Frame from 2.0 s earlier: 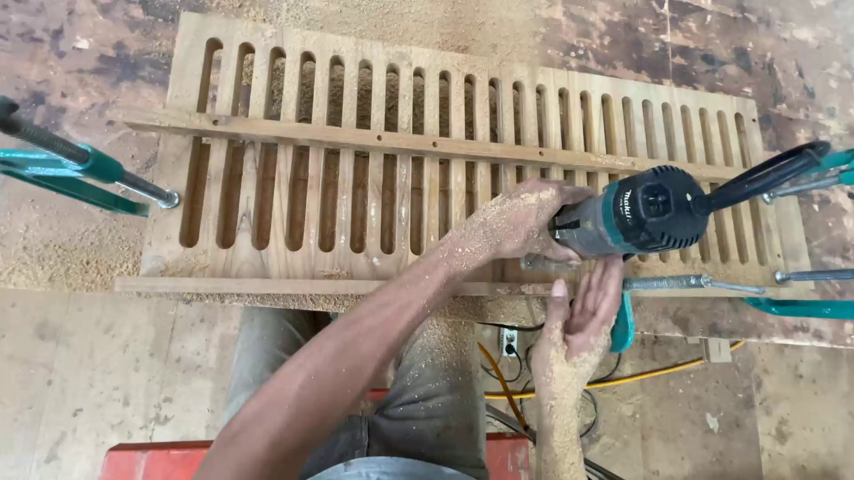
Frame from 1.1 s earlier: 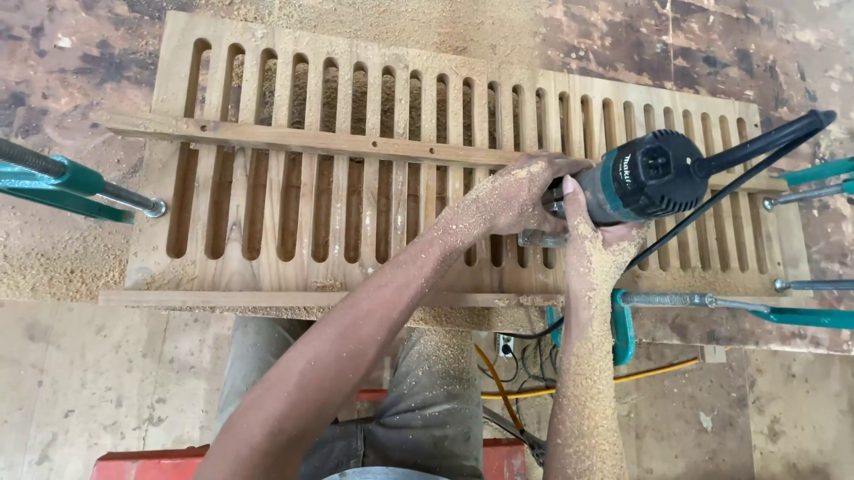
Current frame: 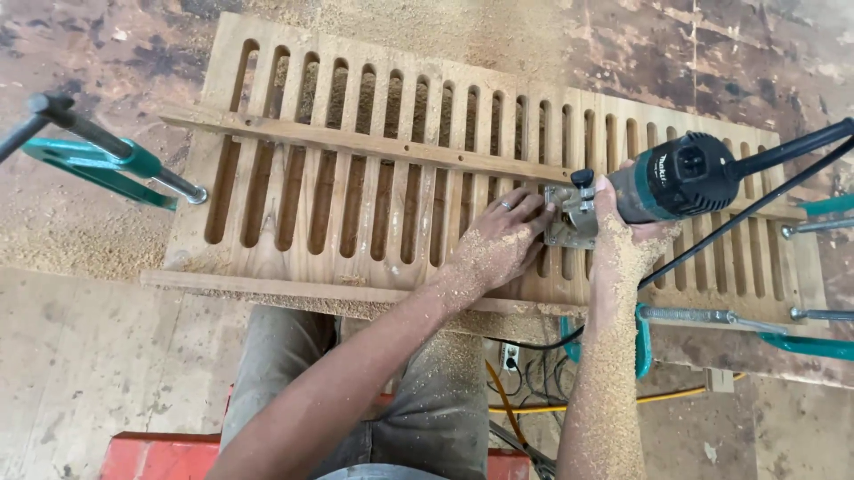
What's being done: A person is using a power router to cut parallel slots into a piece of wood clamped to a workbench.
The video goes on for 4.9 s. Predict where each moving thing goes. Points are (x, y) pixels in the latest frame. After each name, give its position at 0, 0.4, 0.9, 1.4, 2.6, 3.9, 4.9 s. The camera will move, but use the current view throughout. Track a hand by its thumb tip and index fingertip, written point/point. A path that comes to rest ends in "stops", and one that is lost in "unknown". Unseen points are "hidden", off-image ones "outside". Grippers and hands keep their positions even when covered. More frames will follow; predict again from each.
teal and black Makita trim router: (643, 189) (642, 207) (664, 197) (654, 199) (635, 177) outside hidden
left hand: (537, 247)/(548, 215) (554, 250)/(557, 232) (707, 196)/(692, 169) (679, 195)/(677, 169) (559, 266)/(557, 201) (441, 355)/(448, 319) (729, 316)/(729, 303)
right hand: (592, 165)/(646, 166) (587, 193)/(639, 183) (594, 183)/(645, 176) (586, 180)/(639, 175) (589, 158)/(648, 146) outside unknown

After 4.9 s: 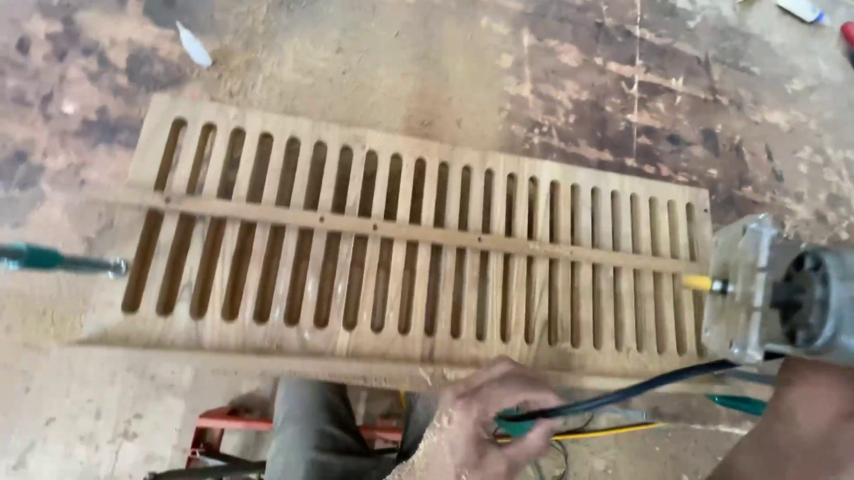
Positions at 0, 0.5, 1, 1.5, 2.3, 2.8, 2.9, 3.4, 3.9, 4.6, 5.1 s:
teal and black Makita trim router: hidden hidden (823, 402) (814, 442) (549, 212) (532, 201) (533, 202) (522, 200) (520, 200) (523, 209) (531, 225)
left hand: (557, 418)/(560, 404) outside (443, 402)/(450, 382) (484, 397)/(485, 357) (571, 139)/(564, 137) (539, 119)/(553, 145) (537, 117)/(551, 138) (511, 115)/(527, 141) (526, 122)/(528, 139) (485, 215)/(471, 214) (497, 310)/(487, 275)

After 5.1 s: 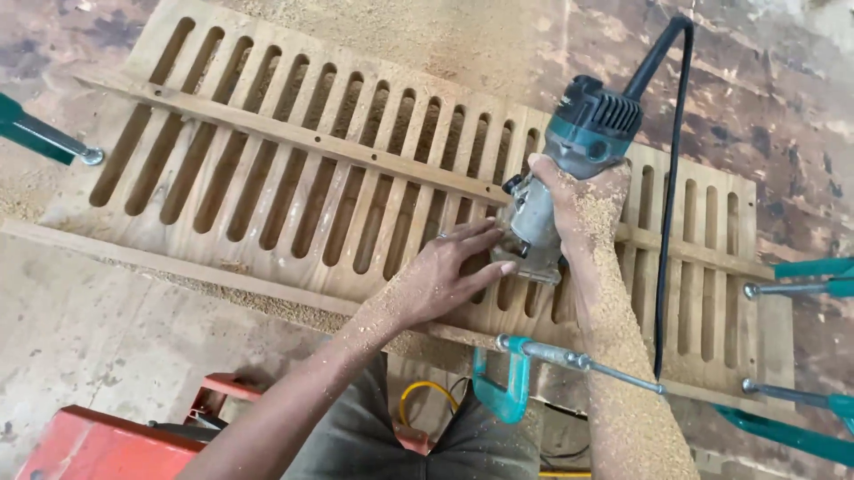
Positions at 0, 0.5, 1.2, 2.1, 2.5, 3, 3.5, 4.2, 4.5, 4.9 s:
teal and black Makita trim router: (563, 177) (570, 181) (575, 221) (573, 242) (572, 235) (576, 226) (579, 222) (574, 219) (579, 218) (569, 225)
left hand: (513, 263)/(506, 230) (507, 276)/(509, 237) (496, 298)/(500, 242) (490, 306)/(493, 242) (492, 291)/(496, 233) (492, 278)/(494, 226) (497, 270)/(493, 219) (491, 259)/(497, 216) (505, 272)/(502, 221) (502, 272)/(502, 227)
right hand: (515, 158)/(557, 146) (516, 170)/(566, 154) (525, 211)/(536, 209) (523, 230)/(550, 215) (529, 222)/(570, 208) (532, 213)/(543, 212) (539, 206)/(585, 196) (532, 203)/(542, 200) (528, 212)/(557, 194) (519, 233)/(544, 208)

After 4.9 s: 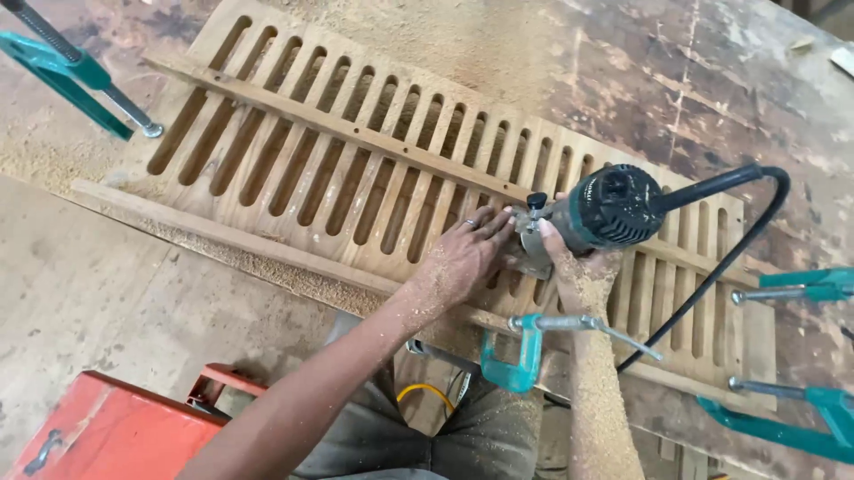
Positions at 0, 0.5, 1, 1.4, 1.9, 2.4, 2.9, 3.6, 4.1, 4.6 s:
teal and black Makita trim router: (580, 220) (579, 246) (579, 248) (576, 254) (574, 266) (573, 247) (574, 251) (578, 269) (587, 277) (591, 277)
left hand: (514, 264)/(517, 222) (502, 284)/(511, 247) (505, 284)/(512, 242) (499, 351)/(512, 241) (491, 339)/(511, 248) (504, 363)/(536, 307) (456, 329)/(463, 269) (501, 345)/(507, 248) stops
right hand: (537, 222)/(561, 200) (532, 242)/(565, 218) (544, 249)/(571, 220) (542, 262)/(569, 230) (539, 265)/(557, 231) (532, 263)/(556, 230) (535, 261)/(560, 239) (535, 294)/(557, 253) (564, 287)/(563, 300) (610, 307)/(581, 286)

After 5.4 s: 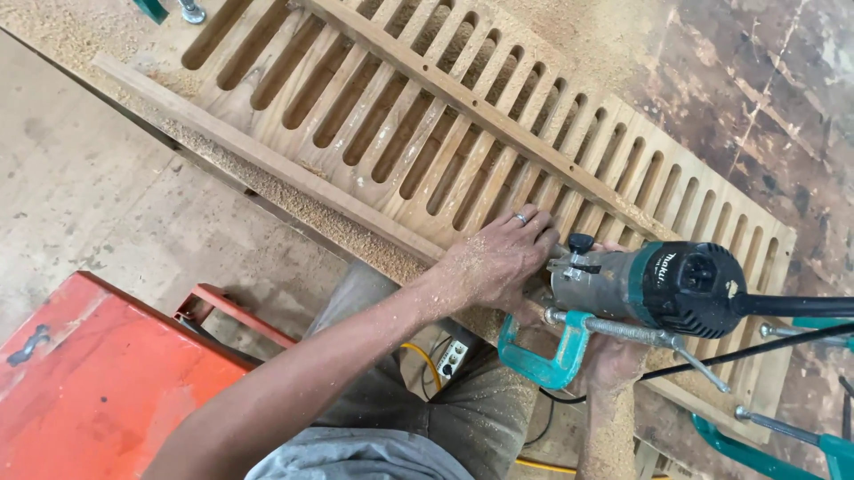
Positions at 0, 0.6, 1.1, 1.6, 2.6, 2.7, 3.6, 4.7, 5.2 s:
teal and black Makita trim router: (643, 285) (636, 284) (639, 278) (645, 255) (659, 226) (660, 223) (661, 223) (650, 249) (636, 277)
left hand: (530, 334)/(547, 239) (546, 317)/(543, 268) (536, 309)/(545, 263) (534, 282)/(545, 252) (538, 249)/(549, 234) (537, 246)/(551, 230) (545, 248)/(552, 228) (543, 277)/(550, 248) (536, 305)/(532, 270)
right hand: (636, 320)/(635, 301) (648, 338)/(655, 326) (649, 292)/(614, 247) (632, 279)/(625, 230) (639, 253)/(658, 200) (635, 246)/(658, 196) (656, 238)/(675, 186) (619, 246)/(692, 202) (610, 302)/(661, 250)

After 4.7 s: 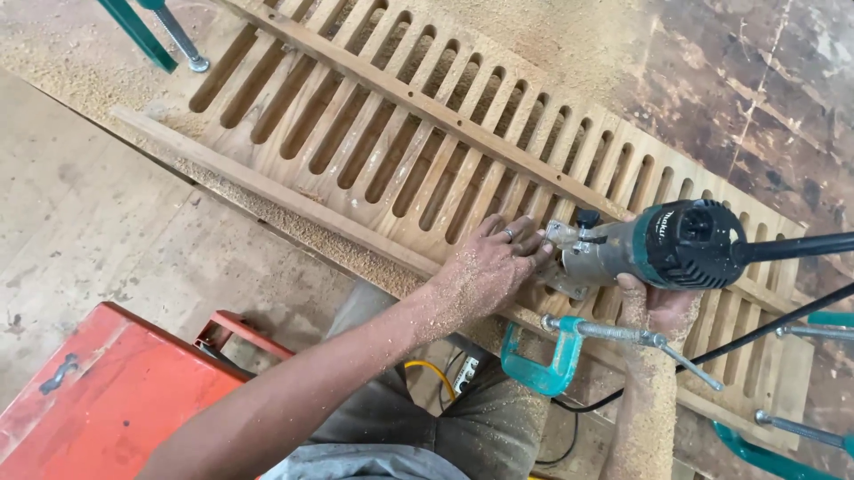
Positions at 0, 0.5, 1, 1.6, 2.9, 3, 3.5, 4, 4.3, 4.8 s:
teal and black Makita trim router: (643, 248) (631, 276) (633, 276) (637, 256) (626, 296) (623, 295) (633, 248) (640, 219) (646, 222) (646, 226)
left hand: (541, 282)/(547, 253) (535, 310)/(531, 276) (537, 313)/(545, 264) (527, 345)/(554, 321) (515, 341)/(549, 244) (513, 336)/(541, 248) (531, 309)/(548, 240) (540, 254)/(557, 214) (528, 243)/(562, 213) (546, 262)/(566, 221)
right hand: (612, 246)/(680, 199) (607, 302)/(653, 248) (609, 299)/(652, 250) (613, 274)/(661, 223) (616, 339)/(646, 317) (614, 336)/(645, 314) (616, 262)/(670, 235) (622, 246)/(694, 218) (635, 251)/(697, 212) (617, 203)/(665, 188)

